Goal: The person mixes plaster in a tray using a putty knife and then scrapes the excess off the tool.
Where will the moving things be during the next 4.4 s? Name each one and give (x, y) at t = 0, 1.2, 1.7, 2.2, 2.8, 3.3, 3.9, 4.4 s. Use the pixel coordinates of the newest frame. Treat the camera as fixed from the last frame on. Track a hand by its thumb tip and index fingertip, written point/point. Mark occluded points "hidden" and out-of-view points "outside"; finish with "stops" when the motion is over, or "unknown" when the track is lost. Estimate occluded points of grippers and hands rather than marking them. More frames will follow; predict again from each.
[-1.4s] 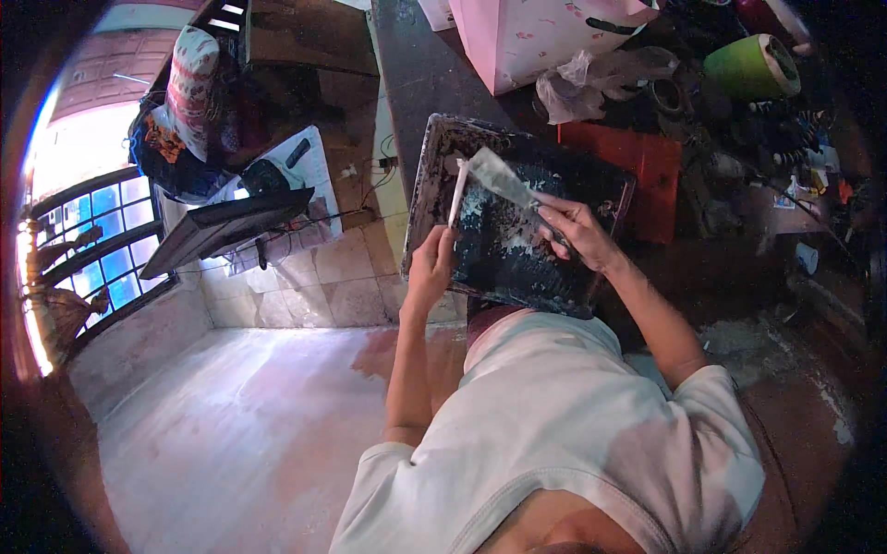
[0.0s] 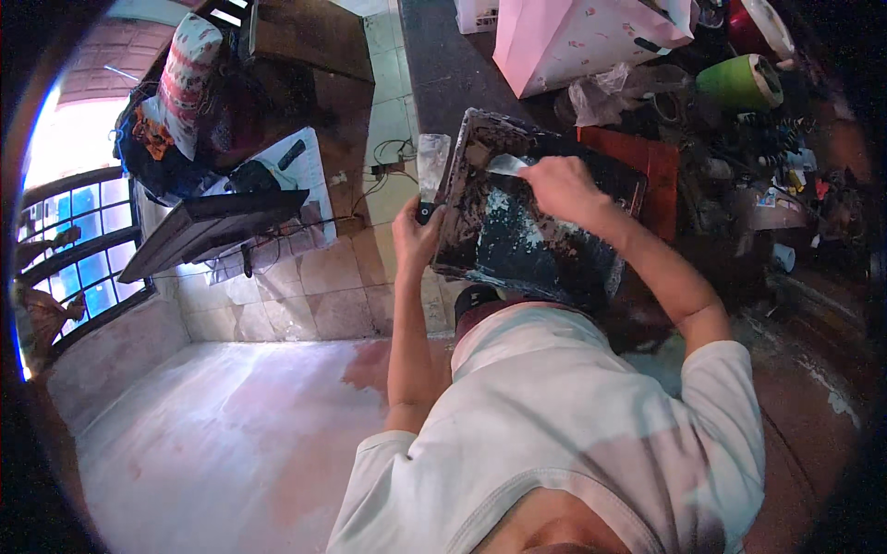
putty knife with black handle: (430, 180) (457, 173) (455, 173) (450, 169) (452, 166) (448, 158) (456, 175) (476, 185)
putty knife with plaster-stained handle: (516, 168) (531, 178) (523, 179) (531, 197) (513, 172) (519, 170) (523, 198) (546, 199)
black plaster-stained tray: (538, 211) (537, 224) (533, 223) (530, 220) (531, 220) (527, 219) (513, 210) (513, 210)
left hand: (442, 203)/(429, 197) (454, 202)/(444, 183) (452, 203)/(444, 185) (451, 198)/(441, 177) (450, 195)/(441, 172) (447, 186)/(439, 170) (446, 191)/(456, 188) (463, 201)/(467, 191)
right hand: (541, 183)/(534, 176) (554, 190)/(545, 180) (541, 193)/(533, 181) (551, 205)/(541, 195) (532, 186)/(532, 180) (532, 153)/(535, 158) (552, 213)/(533, 204) (566, 218)/(554, 202)

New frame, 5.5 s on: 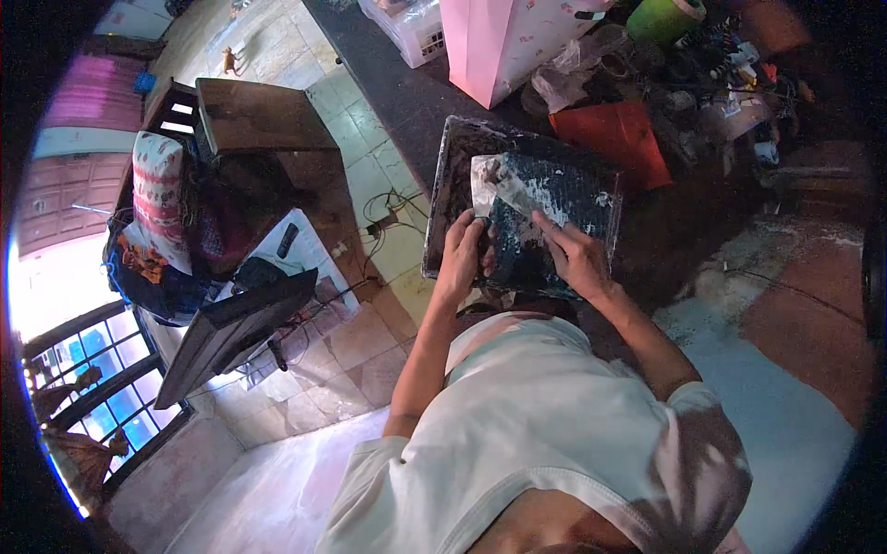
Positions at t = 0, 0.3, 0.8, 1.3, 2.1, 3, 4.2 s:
putty knife with black handle: (482, 204) (474, 197) (473, 203) (480, 221) (463, 205) (470, 211) (475, 214)
putty knife with plaster-stained handle: (528, 204) (548, 204) (531, 195) (548, 213) (556, 206) (518, 191) (507, 198)
left hand: (480, 214)/(490, 215) (471, 211)/(480, 212) (468, 220)/(476, 214) (471, 239)/(473, 228) (452, 221)/(460, 221) (467, 225)/(470, 218) (476, 228)/(476, 215)
right hand: (552, 237)/(539, 209) (573, 232)/(564, 206) (550, 207)/(544, 212) (571, 220)/(561, 221) (572, 216)/(567, 220) (542, 215)/(531, 196) (534, 226)/(520, 197)

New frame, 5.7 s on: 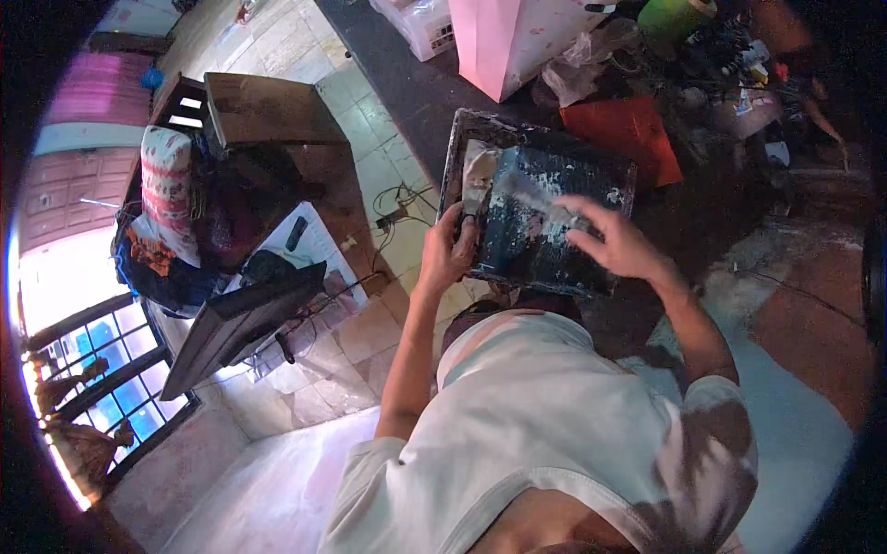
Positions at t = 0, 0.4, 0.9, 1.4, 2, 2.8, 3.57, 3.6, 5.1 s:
putty knife with black handle: (473, 197) (470, 227) (476, 232) (465, 226) (485, 207) (484, 192) (467, 180) (465, 182) (479, 194)
putty knife with plaster-stained handle: (546, 204) (572, 186) (560, 194) (524, 205) (540, 182) (524, 185) (543, 196) (546, 185) (526, 175)
left hand: (472, 218)/(468, 203) (452, 243)/(455, 233) (457, 249)/(464, 236) (459, 240)/(464, 227) (478, 228)/(479, 212) (484, 201)/(489, 198) (468, 196)/(468, 185) (467, 199)/(466, 187) (479, 213)/(478, 198)
right hand: (572, 225)/(561, 199) (593, 179)/(593, 176) (576, 188)/(579, 181) (549, 200)/(548, 198) (571, 192)/(560, 177) (562, 214)/(536, 182) (573, 217)/(553, 195) (578, 210)/(558, 186) (563, 206)/(542, 179)

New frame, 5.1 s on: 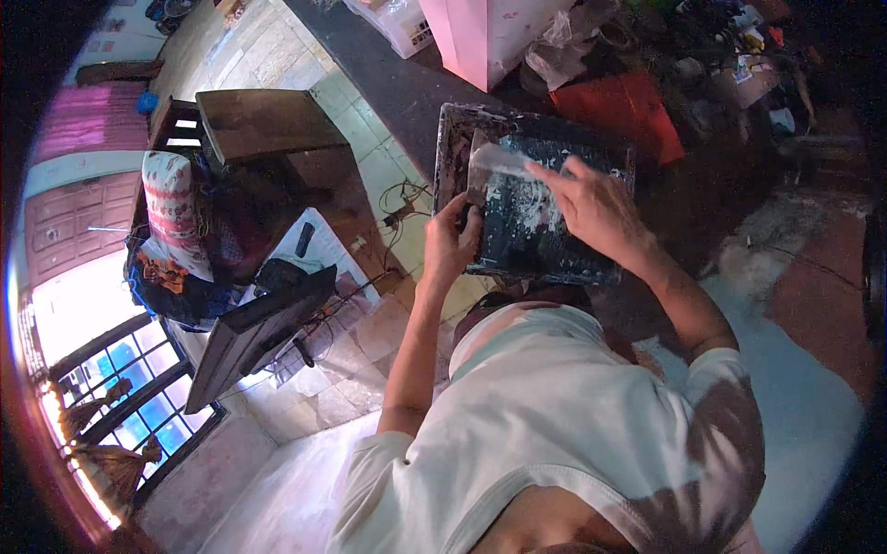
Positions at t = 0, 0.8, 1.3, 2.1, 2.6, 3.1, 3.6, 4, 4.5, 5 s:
putty knife with black handle: (474, 188) (469, 194) (470, 199) (471, 211) (470, 212) (453, 196) (458, 213) (432, 199) (459, 187) (471, 193)
putty knife with plaster-stained handle: (518, 166) (523, 170) (542, 158) (531, 173) (522, 182) (544, 170) (508, 186) (525, 173) (542, 146) (519, 141)
left hand: (475, 208)/(474, 193) (472, 213)/(469, 199) (467, 220)/(465, 208) (462, 232)/(463, 214) (459, 232)/(458, 215) (447, 217)/(450, 209) (453, 219)/(459, 211) (422, 201)/(427, 217) (448, 203)/(452, 203) (469, 209)/(465, 205)
right hand: (560, 195)/(536, 169) (560, 194)/(537, 170) (574, 168)/(559, 154) (558, 165)/(551, 160) (551, 179)/(543, 170) (565, 167)/(560, 169) (538, 181)/(533, 174) (540, 193)/(535, 156) (557, 166)/(559, 127) (533, 162)/(532, 128)

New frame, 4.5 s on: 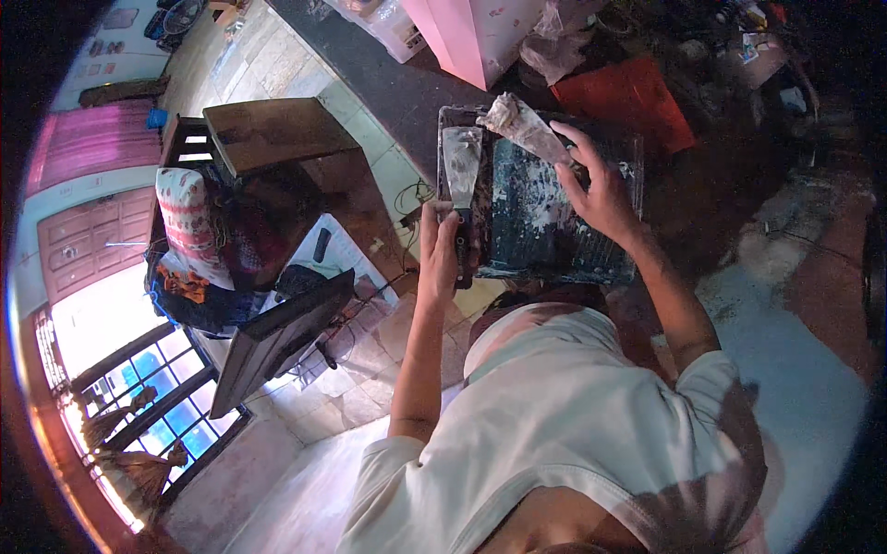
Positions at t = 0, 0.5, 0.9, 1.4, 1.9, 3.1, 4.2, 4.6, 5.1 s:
putty knife with black handle: (462, 191) (475, 196) (474, 198) (473, 194) (462, 194) (493, 202) (481, 208) (486, 216) (486, 199)
putty knife with plaster-stained handle: (543, 144) (520, 140) (495, 173) (490, 165) (497, 172) (534, 187) (582, 155) (545, 157) (535, 183)
left hand: (451, 208)/(456, 207) (473, 212)/(469, 208) (475, 203)/(467, 198) (475, 198)/(466, 194) (464, 202)/(462, 199) (485, 206)/(498, 200) (473, 217)/(479, 213) (478, 223)/(485, 224) (486, 207)/(489, 201)
right hand: (560, 164)/(559, 123) (536, 160)/(533, 126) (517, 186)/(510, 155) (513, 193)/(503, 159) (515, 183)/(509, 149) (568, 209)/(542, 181) (597, 169)/(585, 148) (556, 166)/(543, 138) (543, 188)/(533, 162)

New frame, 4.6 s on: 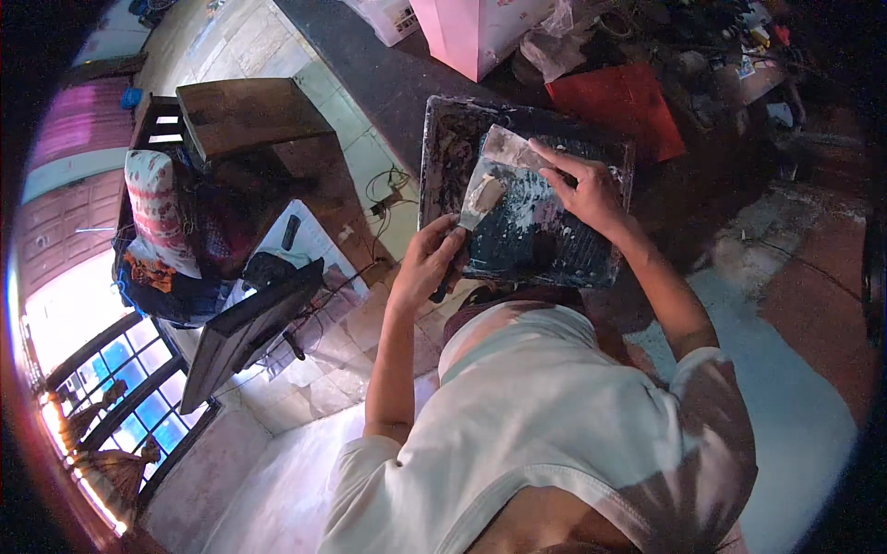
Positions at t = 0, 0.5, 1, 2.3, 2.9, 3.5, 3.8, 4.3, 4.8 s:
putty knife with black handle: (470, 217) (469, 198) (463, 198) (463, 205) (463, 219) (464, 208) (459, 202) (459, 205) (450, 194)
putty knife with plaster-stained handle: (535, 159) (521, 184) (538, 149) (507, 179) (521, 163) (507, 158) (510, 178) (532, 158) (542, 184)
left hand: (461, 225)/(467, 225) (469, 207)/(471, 200) (461, 210)/(464, 197) (461, 220)/(460, 202) (457, 237)/(454, 216) (460, 219)/(471, 198) (450, 220)/(463, 197) (452, 224)/(461, 201) (442, 220)/(456, 194)
right hand: (546, 169)/(535, 140) (528, 190)/(520, 162) (553, 162)/(544, 129) (542, 196)/(513, 175) (538, 170)/(524, 146) (532, 178)/(508, 151) (539, 203)/(512, 174) (548, 190)/(531, 157) (563, 205)/(542, 181)

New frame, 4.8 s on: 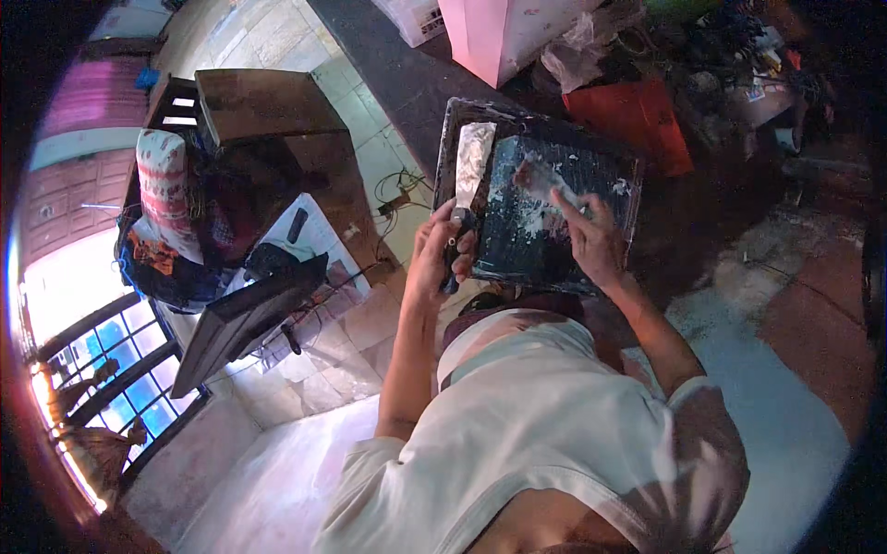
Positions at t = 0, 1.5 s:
putty knife with black handle: (464, 194) (472, 214)
putty knife with plaster-stained handle: (553, 191) (521, 203)
right hand: (572, 213)/(554, 187) (544, 222)/(529, 199)

